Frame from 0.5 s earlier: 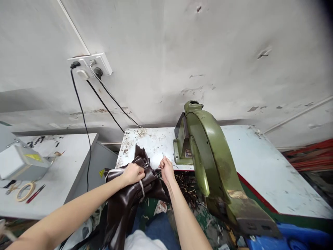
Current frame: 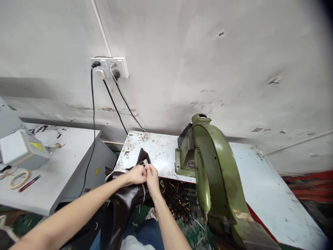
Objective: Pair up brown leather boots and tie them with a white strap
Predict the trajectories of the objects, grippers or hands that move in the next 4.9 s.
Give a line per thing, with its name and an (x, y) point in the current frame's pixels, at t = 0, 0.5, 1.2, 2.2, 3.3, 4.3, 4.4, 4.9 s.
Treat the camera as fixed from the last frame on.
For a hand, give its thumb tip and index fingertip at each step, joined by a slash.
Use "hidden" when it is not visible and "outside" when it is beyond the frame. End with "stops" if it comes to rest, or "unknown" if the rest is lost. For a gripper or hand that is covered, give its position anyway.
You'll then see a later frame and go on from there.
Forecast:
bundle of brown leather boot uppers: (129, 191) (127, 195) (120, 197) (117, 198) (121, 198) (128, 192) (130, 189) (130, 187)
white strap: (144, 174) (140, 177) (130, 180) (128, 177) (134, 172) (140, 175) (142, 173) (142, 171)
left hand: (147, 179)/(142, 179) (155, 171)/(152, 167) (117, 202)/(115, 176) (145, 167)/(142, 168) (138, 175)/(131, 178) (139, 173)/(135, 176) (143, 170)/(140, 174) (143, 169)/(137, 176)
right hand: (146, 162)/(143, 169) (136, 170)/(136, 169) (141, 164)/(144, 173) unknown

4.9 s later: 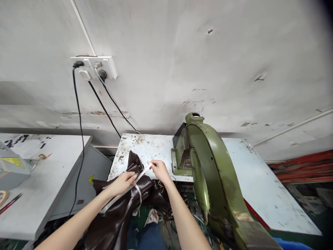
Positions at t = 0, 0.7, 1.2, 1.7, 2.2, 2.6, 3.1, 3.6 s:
bundle of brown leather boot uppers: (126, 199) (121, 202) (120, 207) (121, 208) (123, 207) (123, 207) (122, 202) (123, 201)
white strap: (138, 178) (132, 181) (131, 184) (130, 187) (133, 190) (133, 186) stops
left hand: (139, 176)/(133, 184) (137, 176)/(134, 184) (134, 178)/(131, 182) (131, 190)/(124, 194) (139, 183)/(134, 183) (137, 181)/(133, 181) (139, 180)/(135, 180) (134, 178)/(131, 178)
right hand: (144, 163)/(148, 170) (132, 178)/(132, 179) (131, 178)/(133, 181) (132, 179)/(135, 183) (134, 182)/(136, 182) (134, 178)/(135, 179) (137, 177)/(138, 181) (141, 184)/(141, 187)

